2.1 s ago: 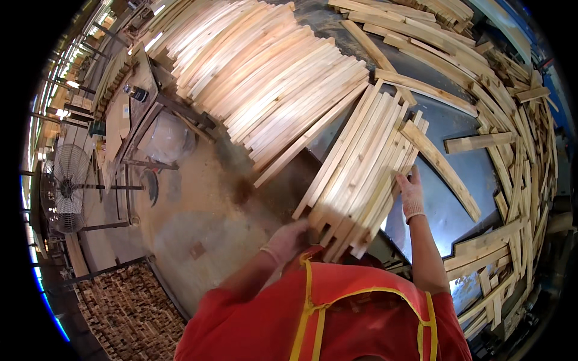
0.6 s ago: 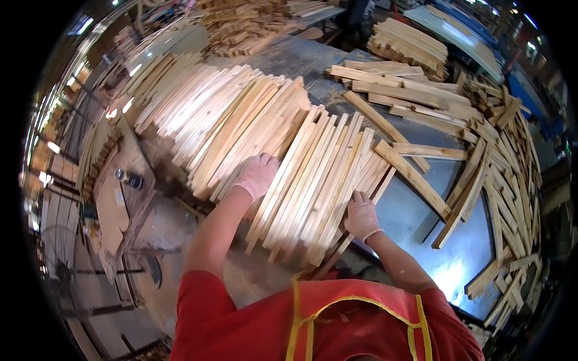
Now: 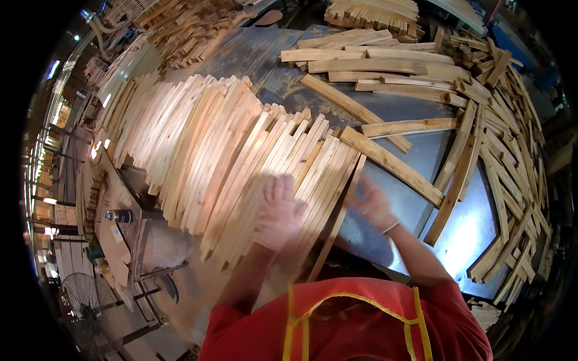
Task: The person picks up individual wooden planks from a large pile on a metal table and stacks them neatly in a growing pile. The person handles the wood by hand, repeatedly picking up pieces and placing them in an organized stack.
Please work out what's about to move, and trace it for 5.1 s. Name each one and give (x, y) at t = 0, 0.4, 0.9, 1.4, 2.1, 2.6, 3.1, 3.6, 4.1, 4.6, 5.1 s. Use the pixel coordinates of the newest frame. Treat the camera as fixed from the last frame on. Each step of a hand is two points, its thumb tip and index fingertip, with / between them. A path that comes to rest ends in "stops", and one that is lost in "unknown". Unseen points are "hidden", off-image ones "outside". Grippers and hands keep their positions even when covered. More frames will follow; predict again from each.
tan wooden plank: (393, 164) (379, 152) (380, 203) (344, 201) (344, 201) (344, 201) hidden hidden hidden hidden hidden
tan wooden plank: (454, 190) (454, 190) (454, 190) (454, 190) (414, 223) (405, 208) (354, 191) (351, 198) hidden hidden hidden
yellowish wooden plank: (409, 127) (409, 127) (409, 127) (409, 127) (409, 127) (409, 127) (388, 118) (445, 99) (336, 216) (314, 214) (323, 226)
left hand: (304, 204)/(284, 174) (254, 172)/(241, 156) (334, 243)/(330, 218) (332, 240)/(338, 218) (333, 235)/(339, 217) (336, 239)/(337, 216) (337, 238)/(343, 217) (339, 234)/(344, 217) (254, 284)/(249, 280) (250, 267)/(261, 259) (262, 277)/(254, 261)
right hand: (347, 201)/(358, 174) (400, 197)/(409, 168) (366, 221)/(372, 219) (405, 146)/(409, 124) (403, 183)/(420, 157) (407, 194)/(419, 181) (402, 133)/(399, 113) (446, 120)/(446, 104) (358, 177)/(353, 176) (332, 175)/(325, 181) (344, 180)/(342, 179)

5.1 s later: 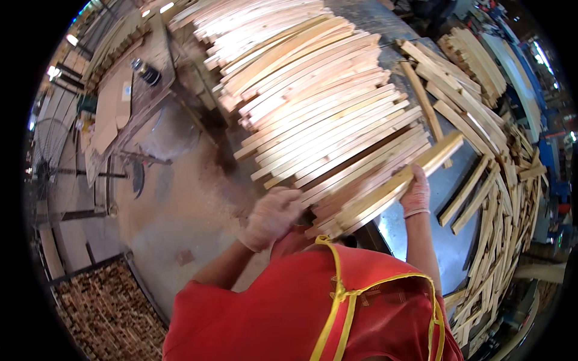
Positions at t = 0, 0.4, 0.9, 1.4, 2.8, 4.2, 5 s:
yellowish wooden plank: (397, 188) (380, 170) (375, 166) (363, 117) (330, 113) stops
golden wooden plank: (426, 106) (426, 106) (426, 106) (426, 106) (426, 106) (425, 109) (394, 190)
tan wooden plank: (464, 190) (464, 190) (464, 190) (464, 190) (458, 196) (422, 181) hidden
tan wooden plank: (477, 199) (477, 199) (477, 199) (477, 199) (472, 190) (419, 186) hidden
left hand: (303, 208)/(298, 187) (259, 175)/(271, 180) (303, 176)/(308, 151) (316, 163)/(305, 139) (419, 236)/(429, 212) (394, 206)/(401, 186) (390, 212)/(399, 188)
right hand: (413, 165)/(408, 163) (385, 151)/(382, 149) (372, 152)/(375, 156) (343, 126)/(344, 143) (453, 205)/(466, 204) (434, 154)/(437, 147) (340, 247)/(338, 237)

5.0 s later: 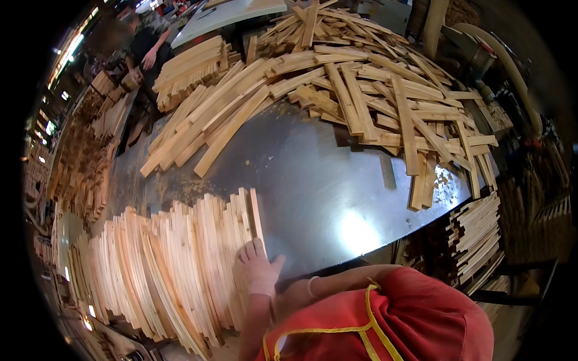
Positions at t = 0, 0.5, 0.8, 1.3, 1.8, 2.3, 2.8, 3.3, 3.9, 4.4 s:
pair of wooden planks: (350, 99) (351, 89) (348, 119) (305, 219) (161, 282) hidden hidden hidden hidden hidden
light wooden plank: (405, 125) (405, 125) (405, 125) (405, 125) (405, 125) (412, 113) (345, 166) (314, 202) (260, 241) hidden
light wooden plank: hidden hidden hidden hidden hidden (440, 139) (442, 109) (357, 177) (270, 240) (270, 240)
tan wooden plank: hidden hidden (414, 164) (414, 164) (414, 164) (414, 164) (414, 164) (414, 164) (414, 164) (384, 210)
left hand: (273, 257)/(253, 240) (261, 266)/(252, 249) (262, 266)/(251, 249) (319, 250)/(315, 242) (201, 313)/(182, 307) (211, 293)/(190, 281) (357, 227)/(336, 203) (331, 259)/(314, 244) (287, 291)/(263, 278) (350, 260)/(336, 235)
right hand: (288, 313)/(285, 304) (346, 118)/(358, 98) (356, 172)/(364, 143) (319, 236)/(316, 228) (278, 275)/(275, 260) (403, 149)/(414, 135) (416, 133)/(426, 117) (374, 217)/(377, 195) (319, 241)/(313, 227) (360, 209)/(355, 200)

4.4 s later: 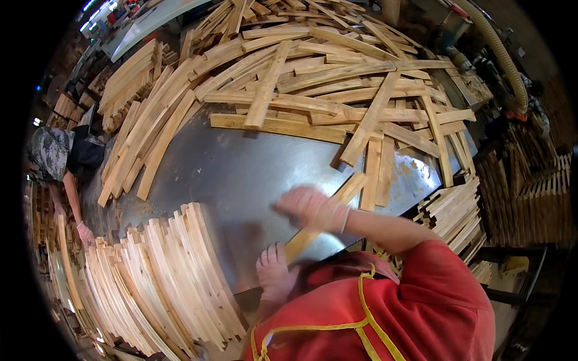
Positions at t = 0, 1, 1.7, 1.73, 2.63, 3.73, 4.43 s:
tan wooden plank: (323, 217) (216, 242) (222, 247) (222, 247) hidden hidden hidden
light wooden plank: (271, 101) (271, 101) (255, 105) (254, 107) (224, 241) hidden hidden
knotty golden plank: (275, 128) (275, 128) (275, 128) (275, 128) (284, 219) (227, 239) hidden
tan wooden plank: (370, 117) (370, 117) (370, 117) (370, 117) (370, 117) (370, 145) (236, 252)
left hand: (297, 268)/(278, 244) (237, 281)/(223, 272) (240, 284)/(217, 271) (239, 284)/(217, 271) (239, 276)/(219, 261) (247, 273)/(221, 260) (246, 265)/(223, 254)
right hand: (294, 219)/(287, 209) (245, 294)/(242, 278) (291, 120)/(292, 95) (289, 129)/(291, 104) (281, 238)/(271, 223) (358, 145)/(371, 125) (267, 287)/(259, 275)

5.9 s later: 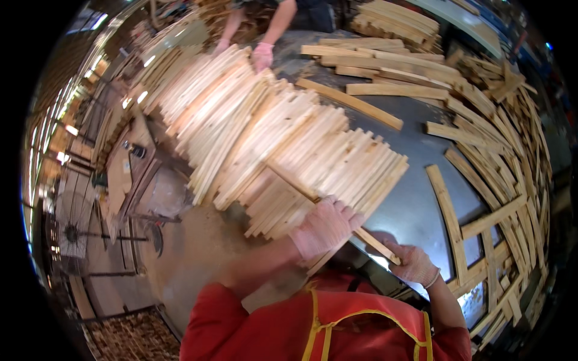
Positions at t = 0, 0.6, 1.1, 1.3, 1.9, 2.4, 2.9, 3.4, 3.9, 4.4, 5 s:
knotty tan plank: (450, 219) (444, 223) (373, 207) (373, 203) hidden hidden hidden hidden hidden hidden hidden
brown-faced wooden plank: (332, 210) (229, 147) (231, 155) stops
orange-brown wooden plank: (495, 217) (495, 217) (495, 217) (499, 215) (476, 162) (434, 221) (508, 145) (438, 139) stops
brownish wooden plank: hidden hidden (474, 181) (474, 181) (462, 177) (378, 221) (378, 221) (382, 204) (382, 210) (385, 200) hidden
tan wooden plank: (493, 260) (493, 260) (493, 260) (493, 260) (493, 260) (493, 260) (493, 260) (490, 258) (426, 235) (395, 202) (389, 202)
left hand: (346, 222)/(348, 210) (247, 163)/(239, 140) (357, 238)/(362, 213) (352, 237)/(360, 216) (348, 238)/(359, 216) (353, 237)/(361, 214) (355, 238)/(360, 213) (357, 250)/(365, 226) (352, 257)/(367, 239) (368, 240)/(377, 217) (365, 241)/(374, 220)
right hand: (394, 267)/(390, 239) (437, 240)/(450, 222) (395, 218)/(397, 211) (473, 212)/(491, 214) (479, 205)/(487, 188) (430, 245)/(414, 237) (488, 193)/(486, 187) (477, 251)/(487, 240) (439, 208)/(435, 207) (429, 189)/(431, 182) (477, 182)/(482, 166)

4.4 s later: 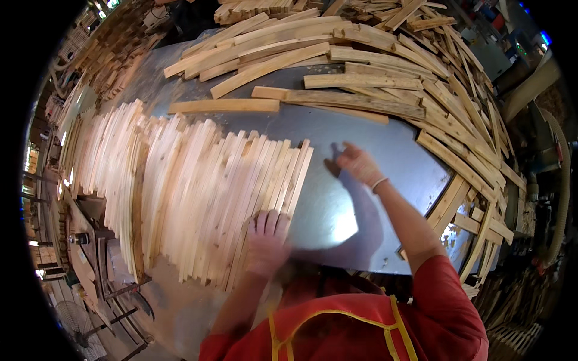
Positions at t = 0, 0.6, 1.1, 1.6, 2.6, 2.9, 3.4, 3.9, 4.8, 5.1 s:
tan wooden plank: hidden (429, 126) (336, 206) (302, 202) hidden hidden hidden hidden hidden hidden
brown wooden plank: hidden (392, 109) (392, 109) (366, 148) (145, 169) (144, 197) (141, 211) stops
tan wooden plank: hidden hidden hidden hidden hidden (441, 148) (449, 132) (381, 192) (289, 216) (305, 194)
dark weathered plank: hidden hidden hidden hidden hidden (348, 110) (362, 105) (332, 150) (335, 146) (336, 151)
left hand: (289, 242)/(285, 217) (285, 244)/(283, 221) (293, 243)/(284, 218) (294, 243)/(289, 219) (160, 218)/(150, 213) (170, 225)/(149, 207) (291, 247)/(285, 221) (293, 245)/(285, 222) (301, 275)/(286, 250) (299, 250)/(290, 225)
right hand: (337, 160)/(338, 150) (399, 126)/(400, 106) (329, 197)/(335, 200) (365, 169)/(368, 165) (283, 253)/(283, 230) (314, 219)/(316, 201) (383, 124)/(390, 100) (376, 198)/(376, 160) (338, 163)/(348, 156) (335, 159)/(337, 152)

